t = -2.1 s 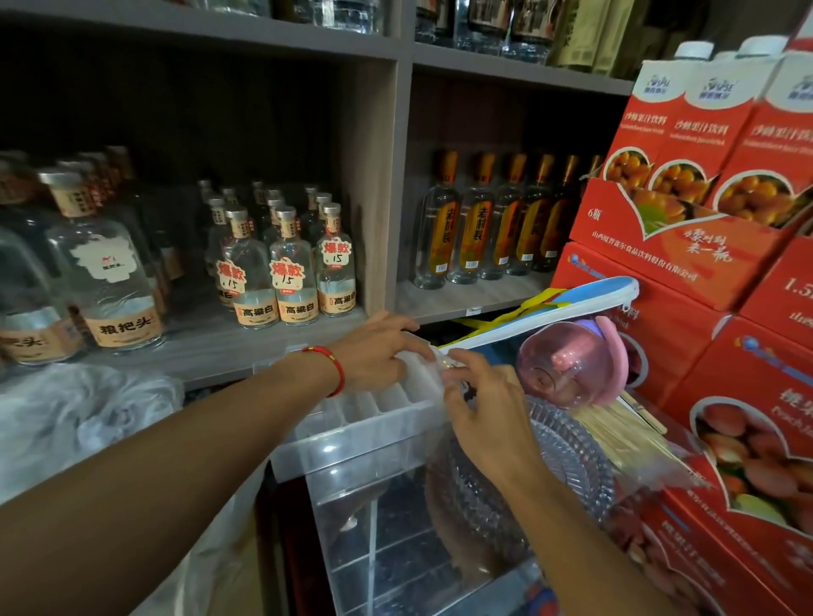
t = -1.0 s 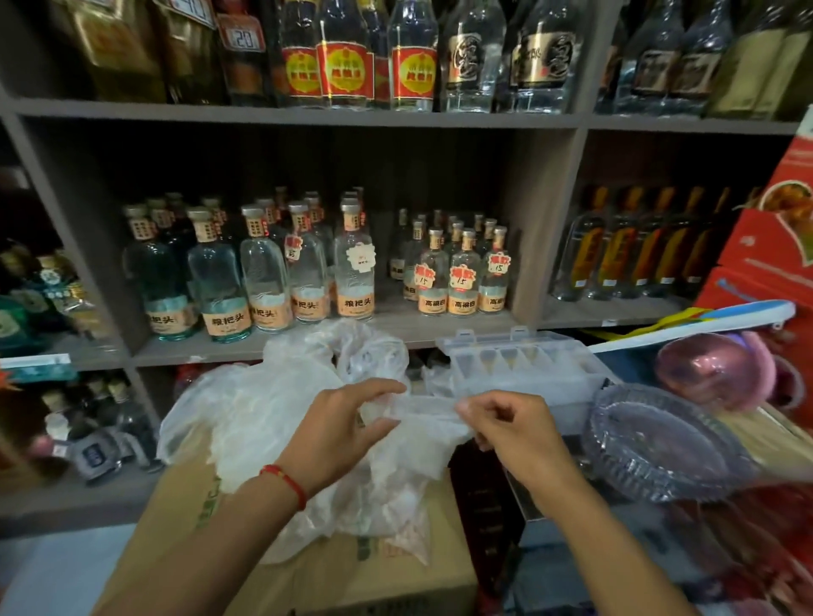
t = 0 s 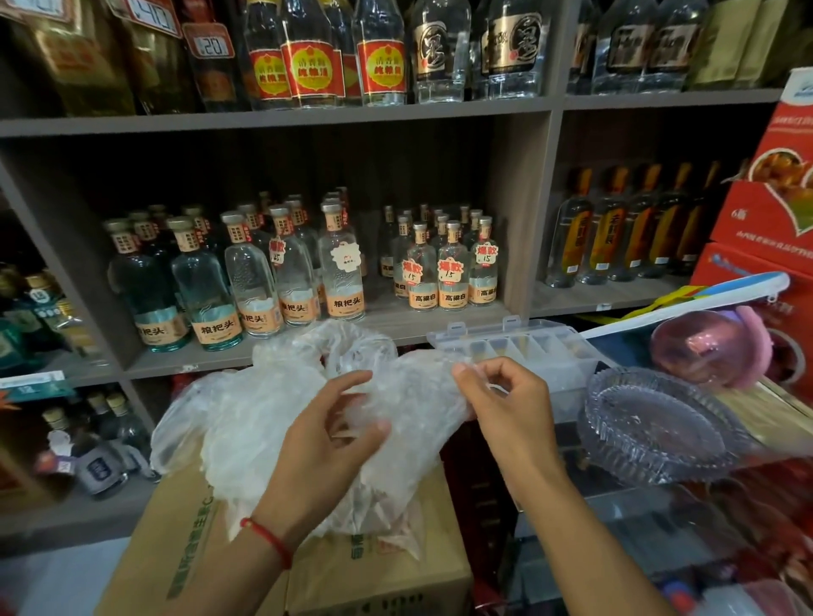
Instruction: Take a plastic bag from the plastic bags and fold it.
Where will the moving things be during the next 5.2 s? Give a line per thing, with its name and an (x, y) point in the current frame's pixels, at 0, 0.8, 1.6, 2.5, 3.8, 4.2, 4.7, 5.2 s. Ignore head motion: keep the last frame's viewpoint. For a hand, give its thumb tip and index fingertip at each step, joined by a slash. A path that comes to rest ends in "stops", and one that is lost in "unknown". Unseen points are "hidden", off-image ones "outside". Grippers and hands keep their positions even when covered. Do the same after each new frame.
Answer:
translucent plastic bag with handles: (409, 413) (377, 405) (357, 401) (368, 399) (375, 420) (354, 437) (381, 453) (373, 452)
left hand: (391, 423)/(376, 379) (297, 391)/(301, 379) (254, 345)/(271, 357) (280, 352)/(290, 361) (312, 369)/(321, 376) (274, 363)/(291, 374) (303, 381)/(316, 379) (307, 422)/(305, 401)
right hand: (458, 365)/(465, 386) (492, 396)/(486, 380) (486, 385)/(484, 370) (401, 428)/(417, 341) (443, 412)/(454, 366) (482, 403)/(472, 404) (497, 397)/(480, 392) (502, 413)/(495, 395)

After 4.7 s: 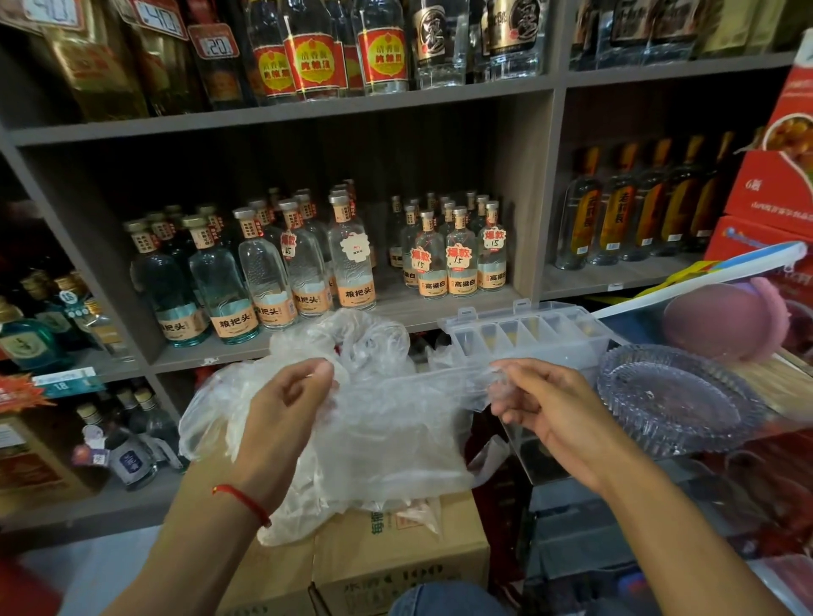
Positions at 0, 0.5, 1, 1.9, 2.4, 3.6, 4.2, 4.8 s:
translucent plastic bag with handles: (396, 429) (388, 429) (379, 416) (380, 398) (405, 361) (432, 344) (430, 370) (428, 385)
left hand: (318, 362)/(331, 361) (324, 402)/(321, 384) (292, 363)/(313, 371) (277, 304)/(296, 321) (385, 254)/(389, 260) (373, 343)/(357, 303) (360, 360)/(370, 331) (350, 352)/(358, 357)
right hand: (507, 373)/(491, 369) (513, 389)/(505, 372) (517, 386)/(515, 380) (533, 361)/(527, 359) (413, 329)/(411, 322) (498, 339)/(516, 286) (484, 355)/(487, 339) (480, 360)/(484, 351)

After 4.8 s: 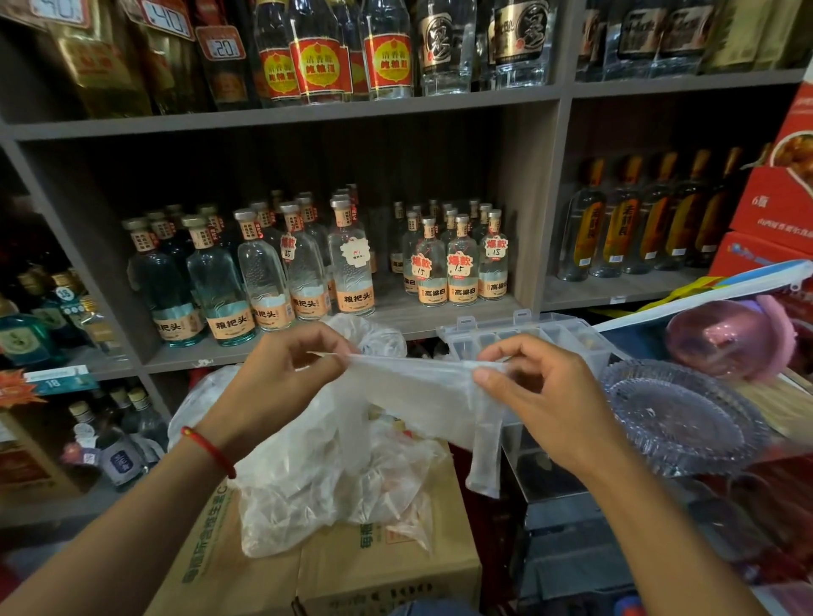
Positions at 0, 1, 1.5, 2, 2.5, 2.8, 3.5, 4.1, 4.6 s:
translucent plastic bag with handles: (422, 396) (424, 419) (413, 395) (411, 453) (416, 422) (398, 400) (401, 417) (399, 432) (431, 431)
left hand: (343, 359)/(350, 365) (361, 360)/(365, 386) (348, 348)/(356, 368) (324, 362)/(351, 372) (374, 391)/(385, 352) (350, 376)/(347, 341) (356, 396)/(356, 401) (399, 403)/(395, 400) (401, 415)/(402, 412)
right hand: (476, 372)/(480, 363) (487, 359)/(502, 402) (483, 339)/(483, 362) (464, 355)/(454, 373) (487, 323)/(451, 346) (451, 381)/(482, 323) (450, 388)/(442, 379) (401, 406)/(398, 400) (427, 392)/(426, 381)

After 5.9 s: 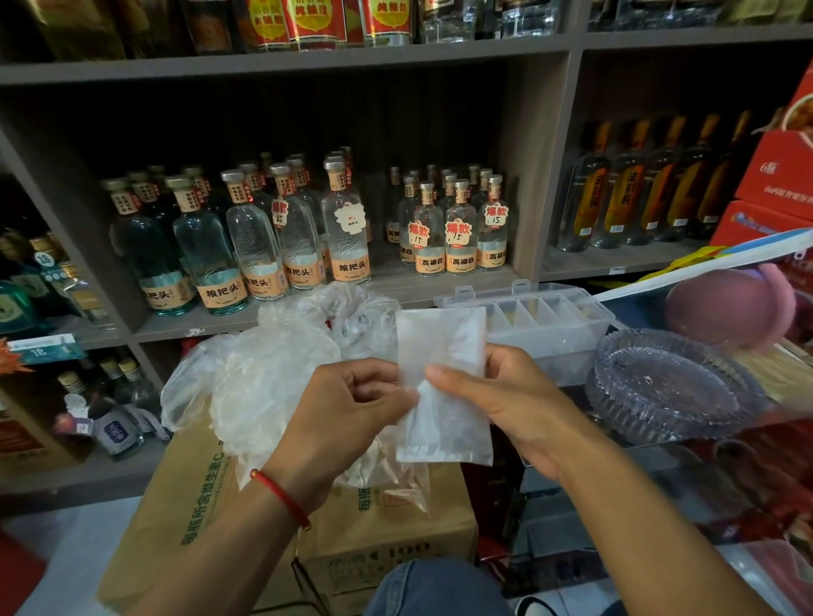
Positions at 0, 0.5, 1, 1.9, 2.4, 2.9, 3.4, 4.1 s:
translucent plastic bag with handles: (442, 385) (430, 381) (434, 398) (426, 386) (438, 378) (443, 371) (495, 330) (471, 322)
left hand: (412, 398)/(414, 392) (400, 385)/(406, 388) (389, 377)/(408, 364) (386, 365)/(396, 340) (408, 373)/(425, 372) (409, 346)/(425, 361) (460, 298)/(467, 324) (441, 294)/(451, 312)
right hand: (427, 374)/(425, 363) (439, 373)/(427, 363) (441, 355)/(419, 354) (417, 396)/(415, 341) (418, 386)/(434, 329) (415, 376)/(440, 316) (478, 301)/(475, 307) (464, 288)/(463, 302)

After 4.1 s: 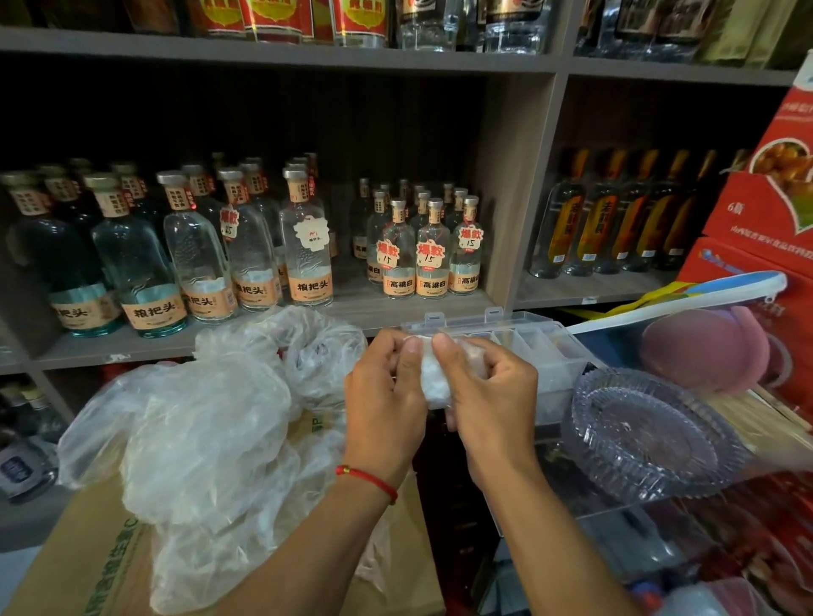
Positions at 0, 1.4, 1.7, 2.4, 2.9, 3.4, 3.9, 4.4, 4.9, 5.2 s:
translucent plastic bag with handles: (445, 371) (439, 395) (450, 390) (444, 395) (461, 435) (455, 415) (476, 416) (452, 406) (440, 402) (450, 403)
left hand: (412, 336)/(422, 357) (403, 361)/(412, 383) (415, 373)/(430, 396) (410, 380)/(416, 399) (442, 408)/(453, 422) (484, 437)/(502, 440) (479, 422)/(493, 438) (428, 381)/(439, 409) (416, 376)/(431, 401) (419, 375)/(434, 400)
right hand: (438, 331)/(436, 346) (419, 362)/(416, 368) (440, 365)/(443, 362) (470, 372)/(458, 365) (452, 401)/(436, 361) (451, 390)/(453, 359) (465, 377)/(462, 388) (447, 366)/(444, 398) (446, 364)/(431, 397) (437, 387)/(434, 400)

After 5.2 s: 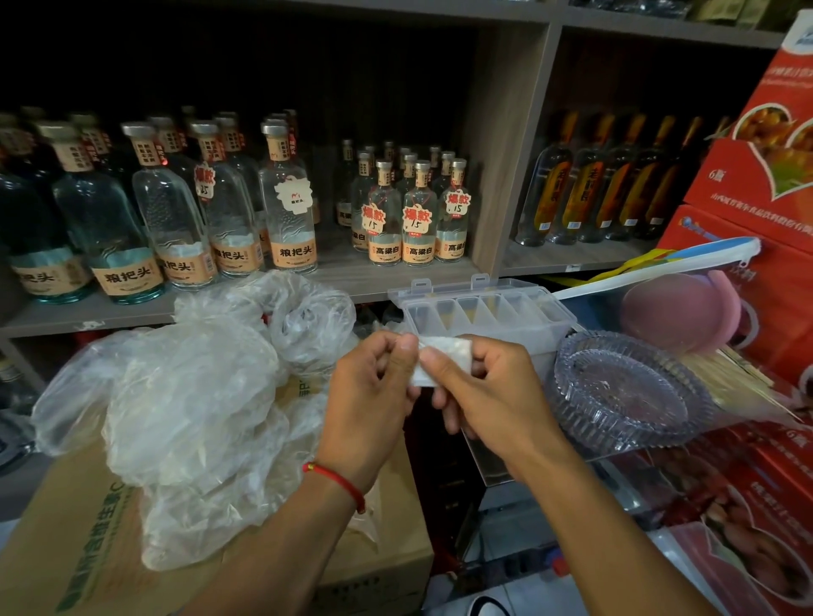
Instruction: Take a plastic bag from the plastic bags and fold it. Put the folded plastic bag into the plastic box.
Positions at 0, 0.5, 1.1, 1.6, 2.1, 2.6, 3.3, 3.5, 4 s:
translucent plastic bag with handles: (440, 359) (466, 365) (545, 356) (572, 295) (551, 300) (551, 302) (547, 303) (544, 305) (543, 310)
left hand: (410, 333)/(424, 357) (445, 378)/(451, 379) (504, 361)/(507, 355) (526, 280)/(534, 269) (538, 289)/(545, 289) (539, 289)/(543, 290) (496, 280)/(535, 286) (486, 302)/(531, 292) (505, 305)/(546, 294)
right hand: (427, 344)/(424, 357) (475, 357)/(478, 381) (547, 370)/(549, 369) (587, 305)/(584, 313) (563, 307)/(564, 304) (566, 309)/(563, 304) (567, 315)/(549, 308) (569, 311)/(548, 310) (562, 314)/(545, 313)

